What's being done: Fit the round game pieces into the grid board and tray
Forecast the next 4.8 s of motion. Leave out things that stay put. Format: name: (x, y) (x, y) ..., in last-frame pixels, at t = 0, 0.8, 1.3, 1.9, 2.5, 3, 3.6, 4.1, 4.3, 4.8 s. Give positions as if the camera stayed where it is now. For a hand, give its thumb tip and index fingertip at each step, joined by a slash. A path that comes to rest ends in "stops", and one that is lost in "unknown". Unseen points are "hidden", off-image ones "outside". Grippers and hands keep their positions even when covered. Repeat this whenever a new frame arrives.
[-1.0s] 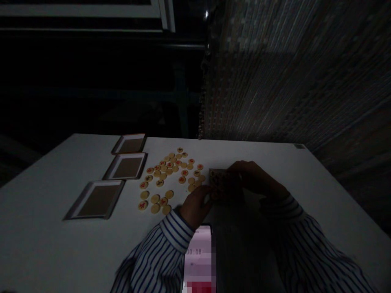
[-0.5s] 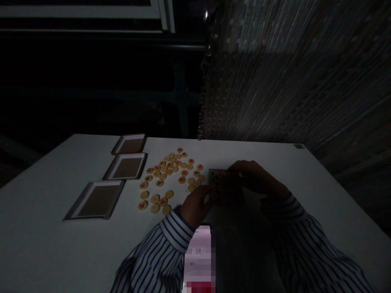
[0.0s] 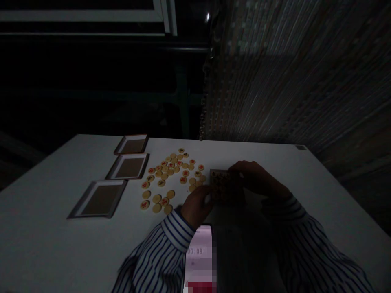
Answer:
round wooden game piece with red character: (186, 173) (186, 173) hidden hidden hidden hidden (191, 164) (194, 163) stops
left hand: (213, 201)/(216, 189) (202, 191)/(204, 183) (183, 166)/(182, 163) (188, 173)/(184, 170) (189, 173)/(185, 172) (187, 171)/(187, 169) (192, 165)/(194, 161) (195, 165)/(196, 157) stops
right hand: (235, 176)/(230, 174) (232, 173)/(227, 168) (221, 163)/(218, 159) (215, 161)/(212, 158) (215, 163)/(211, 159) (215, 162)/(212, 159) (218, 161)/(214, 157) stops

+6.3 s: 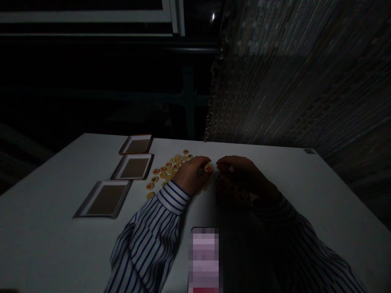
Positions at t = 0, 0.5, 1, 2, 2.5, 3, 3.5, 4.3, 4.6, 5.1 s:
round wooden game piece with red character: (209, 168) (211, 170) (213, 167) (217, 167) (218, 167) (218, 169) (218, 165) (221, 165) (222, 170) hidden
left hand: (209, 170)/(211, 162) (213, 171)/(214, 164) (214, 170)/(215, 164) (216, 168)/(217, 166) (218, 167)/(217, 167) (217, 169)/(218, 170) (214, 166)/(214, 165) (210, 164)/(210, 162) (206, 164)/(206, 161) (206, 167)/(206, 165)
right hand: (222, 168)/(218, 167) (219, 171)/(214, 170) (219, 171)/(216, 166) (224, 170)/(218, 166) (225, 172)/(219, 167) (225, 173)/(220, 167) (222, 172)/(218, 164) (223, 170)/(219, 164) (225, 173)/(222, 170) (223, 180)/(225, 181)

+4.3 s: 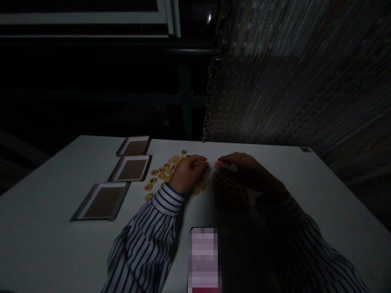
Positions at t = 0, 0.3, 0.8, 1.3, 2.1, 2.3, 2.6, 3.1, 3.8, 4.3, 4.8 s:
left hand: (208, 164)/(208, 162) (204, 163)/(204, 161) (204, 167)/(204, 165) (204, 168)/(204, 168) (205, 168)/(204, 169) (205, 168)/(205, 169) (205, 168)/(204, 168) (205, 168)/(204, 169) (201, 168)/(201, 164) (208, 169)/(207, 165) (207, 167)/(207, 163)
right hand: (221, 169)/(217, 163) (223, 173)/(220, 169) (221, 179)/(224, 181) (220, 181)/(222, 182) (220, 182)/(222, 182) (220, 182)/(222, 182) (221, 182)/(222, 182) (221, 181)/(222, 182) (226, 164)/(222, 160) stops

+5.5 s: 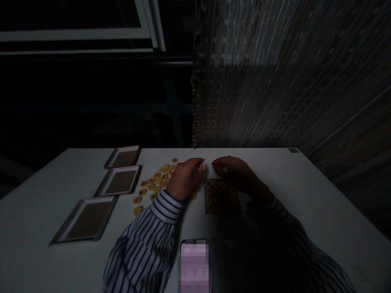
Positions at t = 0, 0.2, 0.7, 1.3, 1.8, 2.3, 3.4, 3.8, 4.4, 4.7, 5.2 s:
left hand: (203, 168)/(205, 161) (205, 169)/(207, 160) (208, 171)/(211, 161) (205, 169)/(206, 162) (205, 169)/(206, 165) (203, 167)/(204, 163) (204, 167)/(206, 164) (202, 166)/(204, 162) (203, 166)/(204, 162) (199, 167)/(201, 162) (198, 173)/(201, 173)
right hand: (216, 168)/(212, 167) (215, 168)/(211, 166) (211, 169)/(209, 168) (213, 170)/(209, 168) (213, 172)/(207, 170) (213, 169)/(208, 166) (212, 170)/(205, 167) (210, 170)/(205, 164) (208, 173)/(205, 166) (211, 173)/(207, 168) (213, 180)/(214, 180)

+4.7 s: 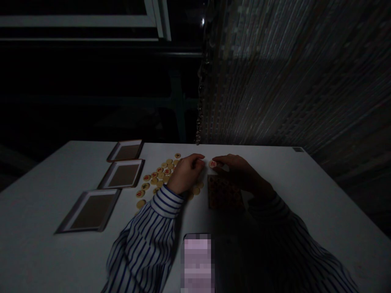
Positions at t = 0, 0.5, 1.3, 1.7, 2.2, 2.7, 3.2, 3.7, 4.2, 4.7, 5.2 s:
left hand: (203, 163)/(205, 158) (202, 168)/(205, 169) (203, 169)/(205, 168) (202, 169)/(205, 166) (202, 169)/(204, 166) (202, 168)/(204, 166) (200, 167)/(202, 164) (195, 160)/(197, 157) (187, 156)/(189, 154) (168, 149)/(169, 147) (149, 157)/(151, 154)
right hand: (216, 168)/(211, 163) (216, 176)/(217, 176) (216, 179)/(218, 179) (216, 179)/(217, 179) (214, 180)/(216, 180) (216, 178)/(214, 179) (217, 175)/(214, 172) (221, 163)/(218, 163) (219, 163)/(217, 162) (219, 162)/(215, 158) (218, 162)/(214, 158)

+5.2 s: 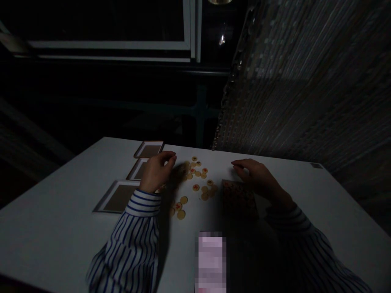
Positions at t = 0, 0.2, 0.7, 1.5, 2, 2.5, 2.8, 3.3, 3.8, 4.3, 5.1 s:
round wooden game piece with red character: (175, 173) (175, 173) (175, 173) (175, 173) (172, 172) (173, 172) (169, 171) (167, 171) (169, 175) (175, 175) (191, 177)
left hand: (176, 156)/(177, 155) (169, 161)/(170, 159) (161, 174)/(162, 170) (163, 181)/(166, 175) (162, 180)/(165, 175) (162, 181)/(165, 175) (161, 180)/(165, 175) (164, 175)/(166, 172) (169, 176)/(171, 173) (173, 176)/(175, 172) (188, 176)/(190, 173)
right hand: (236, 168)/(231, 164) (237, 168)/(231, 163) (226, 170)/(221, 167) (178, 171)/(176, 170) (174, 174)/(173, 173) (173, 174)/(172, 172) (171, 172)/(173, 170) (170, 173)/(171, 171) (169, 178)/(170, 176) (178, 180)/(176, 174) (205, 175)/(199, 168)

